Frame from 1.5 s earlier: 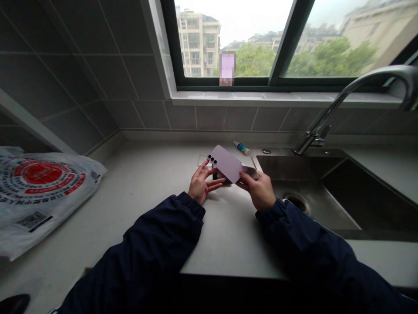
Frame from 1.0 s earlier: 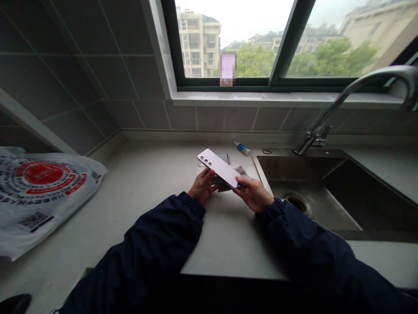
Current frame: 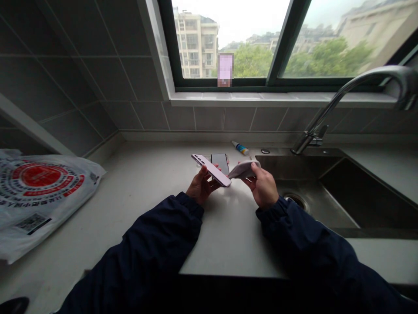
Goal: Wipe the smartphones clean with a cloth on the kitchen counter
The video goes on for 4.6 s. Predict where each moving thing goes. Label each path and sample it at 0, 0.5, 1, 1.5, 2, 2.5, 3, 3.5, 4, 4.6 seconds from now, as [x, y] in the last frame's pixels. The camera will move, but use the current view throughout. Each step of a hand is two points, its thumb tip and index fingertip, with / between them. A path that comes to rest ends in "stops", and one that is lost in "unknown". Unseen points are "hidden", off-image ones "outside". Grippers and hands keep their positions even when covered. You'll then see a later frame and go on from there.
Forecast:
lavender smartphone: [211, 170] [212, 170] [210, 171] [210, 171] [212, 170] [213, 170] [215, 173] [219, 174] [219, 177] [226, 187]
gray cleaning cloth: [243, 169] [222, 176] [224, 181] [224, 183] [224, 177] [223, 177] [224, 175] [225, 180] [225, 182] [227, 178]
left hand: [206, 164]/[217, 166] [210, 168]/[217, 168] [207, 166]/[215, 167] [207, 166]/[215, 167] [211, 169]/[217, 166] [213, 170]/[220, 168] [216, 173]/[221, 171] [219, 177]/[224, 174] [221, 179]/[226, 176] [224, 186]/[230, 185]
right hand: [250, 163]/[246, 164] [228, 182]/[223, 170] [232, 184]/[222, 173] [232, 187]/[221, 174] [229, 189]/[219, 174] [227, 192]/[218, 172] [228, 193]/[218, 172] [227, 195]/[218, 171] [228, 197]/[219, 170] [229, 196]/[223, 166]

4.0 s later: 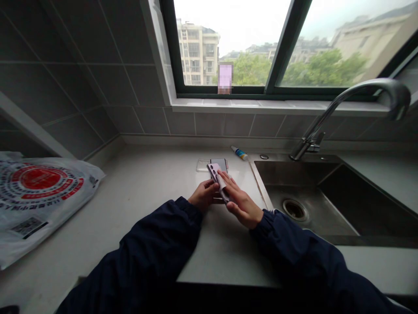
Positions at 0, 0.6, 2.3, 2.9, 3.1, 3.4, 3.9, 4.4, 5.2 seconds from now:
lavender smartphone: [217, 181] [225, 192] [222, 194] [221, 193] [222, 193] [222, 193] [223, 192] [224, 195] [224, 196]
left hand: [219, 184]/[224, 181] [222, 191]/[228, 190] [219, 185]/[229, 186] [218, 183]/[228, 185] [218, 183]/[228, 185] [218, 184]/[228, 183] [217, 183]/[228, 184] [220, 185]/[229, 188] [222, 188]/[230, 191]
right hand: [226, 203]/[217, 175] [227, 201]/[221, 171] [227, 203]/[219, 175] [225, 201]/[220, 175] [225, 198]/[221, 174] [225, 197]/[221, 176] stops

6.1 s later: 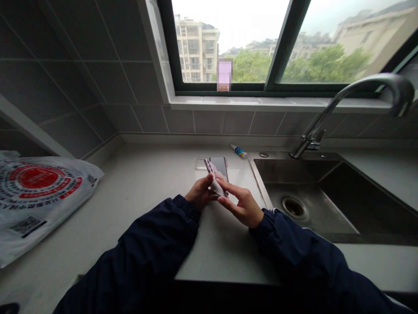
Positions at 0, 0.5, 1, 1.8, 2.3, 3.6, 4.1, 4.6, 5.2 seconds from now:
lavender smartphone: [215, 177] [205, 173] [189, 165] [198, 172] hidden [198, 171] stops
gray cleaning cloth: [217, 185] [223, 189] [220, 195] [220, 200] [219, 200] [230, 200] [230, 201] stops
left hand: [212, 174]/[221, 178] [197, 162]/[204, 169] [187, 157]/[192, 164] [196, 162]/[198, 167] unknown
right hand: [218, 201]/[215, 178] [229, 196]/[218, 183] [228, 197]/[217, 188] [227, 199]/[215, 191] [228, 199]/[216, 191] [230, 182]/[227, 176] stops

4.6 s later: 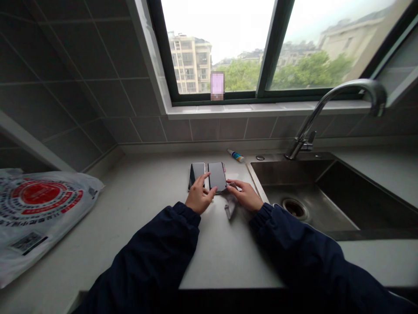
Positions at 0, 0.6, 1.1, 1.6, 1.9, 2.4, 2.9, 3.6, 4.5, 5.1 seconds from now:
large black smartphone: [217, 177] [217, 177] [217, 178] [217, 177] [218, 178] [220, 177] [211, 181] [207, 181] [205, 179] [219, 191]
gray cleaning cloth: [231, 207] [231, 209] [231, 209] [230, 204] [227, 201] [227, 198] [223, 206] [221, 214] [241, 181] [249, 171]
left hand: [216, 187]/[211, 173] [219, 192]/[210, 176] [220, 193]/[213, 176] [220, 191]/[213, 177] [220, 190]/[212, 175] [219, 187]/[211, 176] [194, 173]/[208, 173] [193, 174]/[208, 170] [190, 172]/[208, 169] [205, 177]/[223, 177]
right hand: [227, 187]/[224, 182] [226, 189]/[223, 183] [225, 190]/[222, 185] [226, 187]/[223, 184] [226, 187]/[222, 185] [227, 184]/[224, 183] [224, 189]/[219, 187] [220, 198]/[214, 197] [247, 168]/[244, 164] [241, 177]/[238, 161]

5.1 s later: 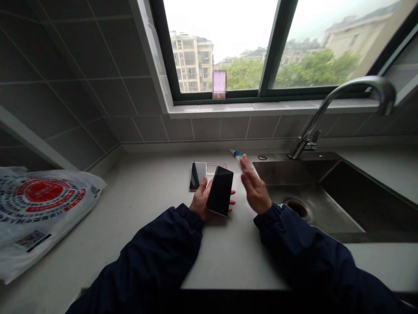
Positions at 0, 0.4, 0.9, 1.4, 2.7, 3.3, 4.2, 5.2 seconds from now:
large black smartphone: [220, 191] [219, 189] [220, 189] [225, 199] [224, 194] [220, 190] [219, 187] [225, 200]
gray cleaning cloth: [251, 170] [216, 189] [220, 188] [227, 175] [223, 182] [220, 189] [215, 195] [225, 176]
left hand: [206, 177]/[225, 176] [203, 176]/[223, 177] [205, 176]/[226, 177] [213, 180]/[229, 179] [210, 178]/[230, 177] [203, 177]/[226, 178] [197, 175]/[222, 176] [214, 179]/[231, 177]
right hand: [242, 177]/[240, 160] [222, 201]/[213, 188] [217, 213]/[210, 187] [225, 192]/[228, 169] [218, 207]/[216, 180] [216, 216]/[209, 189] [215, 222]/[206, 198] [223, 193]/[228, 169]

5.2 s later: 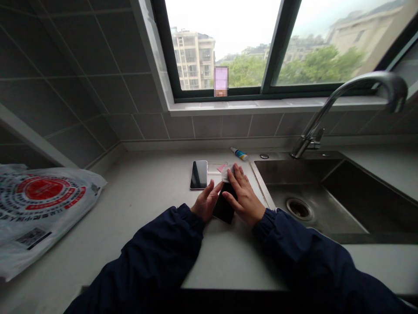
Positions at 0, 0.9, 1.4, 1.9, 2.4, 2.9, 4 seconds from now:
large black smartphone: [226, 200] [221, 187] [216, 186] [224, 194] [227, 200] [223, 182] [214, 178]
gray cleaning cloth: [227, 175] [221, 185] [221, 191] [226, 178] [229, 175] [216, 185] [222, 188]
left hand: [215, 178]/[233, 176] [206, 176]/[226, 176] [197, 173]/[223, 175] [209, 176]/[228, 175] [222, 190]/[230, 176] [217, 184]/[218, 172] [210, 177]/[209, 167]
right hand: [224, 193]/[229, 168] [218, 207]/[211, 187] [217, 222]/[205, 201] [222, 197]/[223, 173] [226, 191]/[230, 167] [220, 206]/[215, 180] [219, 210]/[213, 186]

